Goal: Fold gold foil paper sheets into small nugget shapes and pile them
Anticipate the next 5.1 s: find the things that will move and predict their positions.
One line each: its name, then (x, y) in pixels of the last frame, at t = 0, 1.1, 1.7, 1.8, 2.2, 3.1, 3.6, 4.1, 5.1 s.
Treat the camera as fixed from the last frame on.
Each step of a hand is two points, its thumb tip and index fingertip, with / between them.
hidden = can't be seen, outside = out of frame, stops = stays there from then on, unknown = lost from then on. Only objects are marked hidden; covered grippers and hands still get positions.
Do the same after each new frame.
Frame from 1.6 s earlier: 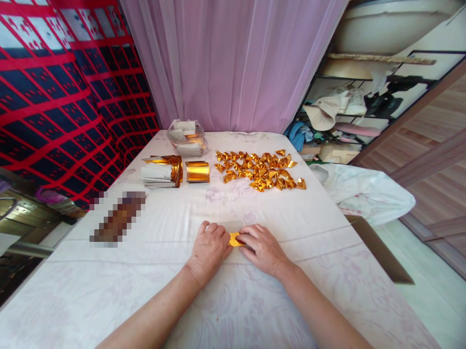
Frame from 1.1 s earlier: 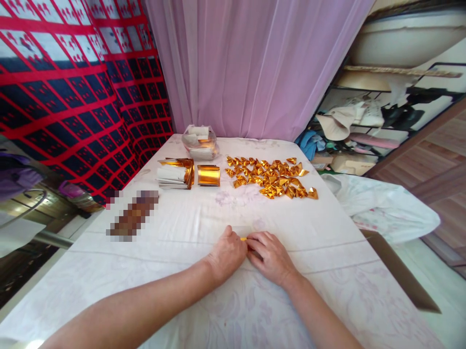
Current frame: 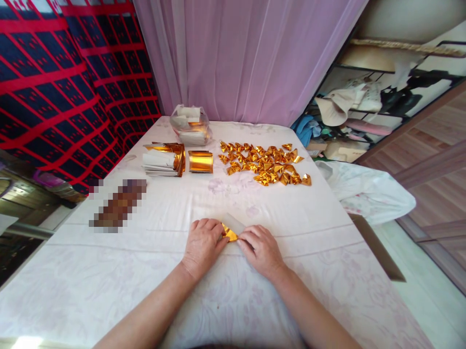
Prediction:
gold foil paper piece: (231, 230) (231, 229) (231, 229) (231, 228) (231, 229) (233, 230) (230, 230) (230, 231) (231, 240)

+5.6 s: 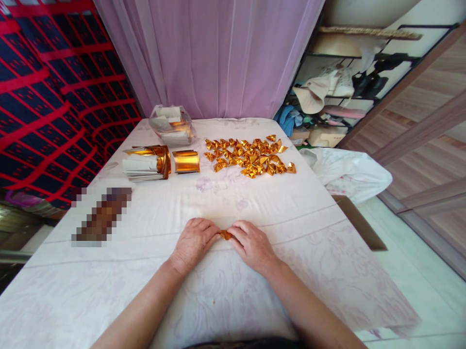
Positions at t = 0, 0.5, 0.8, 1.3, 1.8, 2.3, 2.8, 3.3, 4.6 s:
left hand: (220, 235)/(220, 233) (219, 235)/(220, 235) (219, 230)/(219, 234) (217, 227)/(215, 227) (216, 228)/(215, 226) (218, 228)/(224, 223) (218, 228)/(225, 222) (219, 226)/(225, 221) (210, 232)/(212, 225)
right hand: (232, 237)/(227, 235) (232, 234)/(228, 234) (231, 229)/(230, 232) (231, 225)/(231, 228) (231, 226)/(232, 228) (236, 226)/(231, 225) (239, 231)/(228, 226) (245, 226)/(238, 225) (223, 221)/(227, 222)

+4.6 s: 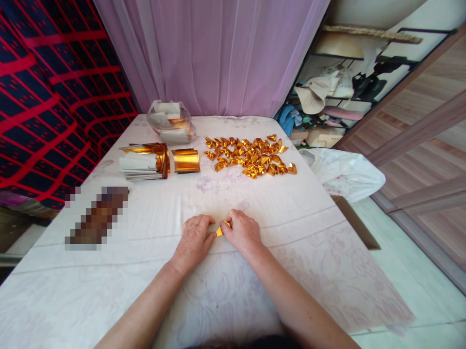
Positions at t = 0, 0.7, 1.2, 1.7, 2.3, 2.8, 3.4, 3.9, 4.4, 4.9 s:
left hand: (211, 233)/(214, 226) (215, 232)/(223, 225) (216, 231)/(227, 223) (218, 232)/(227, 222) (221, 230)/(224, 224) (221, 228)/(230, 221) (216, 233)/(226, 233) (222, 234)/(222, 232) (220, 240)/(222, 233) (217, 239)/(220, 234)
right hand: (224, 222)/(228, 223) (235, 229)/(233, 231) (237, 230)/(231, 229) (244, 233)/(235, 231) (244, 228)/(236, 225) (249, 226)/(239, 224) (247, 234)/(232, 231) (238, 244)/(231, 243) (233, 239)/(232, 242) (231, 243)/(231, 241)

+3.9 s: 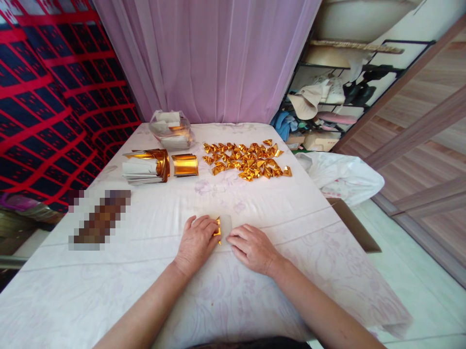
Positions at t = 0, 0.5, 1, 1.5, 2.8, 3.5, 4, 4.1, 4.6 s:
left hand: (219, 235)/(219, 233) (217, 241)/(218, 234) (214, 240)/(217, 235) (218, 245)/(216, 239) (217, 241)/(218, 238) stops
right hand: (233, 244)/(227, 243) (229, 239)/(229, 242) (228, 244)/(227, 241) (222, 234)/(224, 239) (226, 233)/(225, 234) stops

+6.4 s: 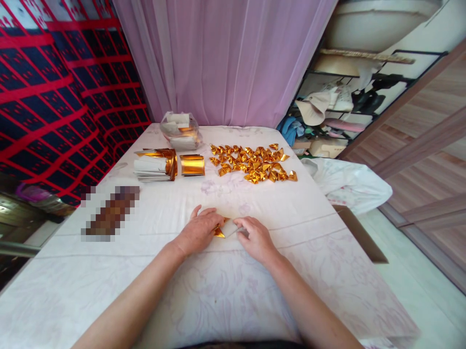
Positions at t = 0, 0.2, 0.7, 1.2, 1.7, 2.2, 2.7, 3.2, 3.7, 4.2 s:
left hand: (211, 229)/(222, 230) (214, 227)/(220, 225) (220, 238)/(220, 233) (219, 246)/(223, 237) (219, 253)/(227, 237) stops
right hand: (242, 232)/(232, 225) (241, 231)/(232, 226) (232, 239)/(226, 241) (228, 237)/(228, 238) (229, 235)/(227, 236) (236, 234)/(230, 235) (233, 233)/(230, 235) (233, 234)/(230, 235) (233, 235)/(230, 235) (229, 236)/(230, 235)

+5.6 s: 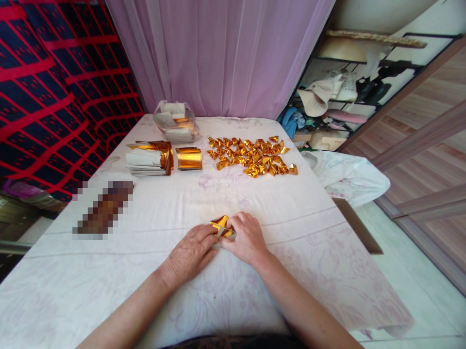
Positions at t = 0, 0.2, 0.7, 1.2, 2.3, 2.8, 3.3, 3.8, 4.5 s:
left hand: (214, 250)/(219, 242) (213, 242)/(219, 237) (214, 234)/(217, 234) (212, 232)/(216, 229) (214, 228)/(215, 228) (215, 224)/(210, 230) (213, 224)/(210, 228) (209, 224)/(209, 223) (206, 225)/(207, 222)
right hand: (224, 236)/(228, 230) (223, 237)/(228, 231) (230, 230)/(227, 230) (229, 236)/(224, 233) (231, 227)/(227, 230) (230, 223)/(232, 228) (231, 222)/(232, 225) (223, 222)/(226, 224) (228, 212)/(228, 214)

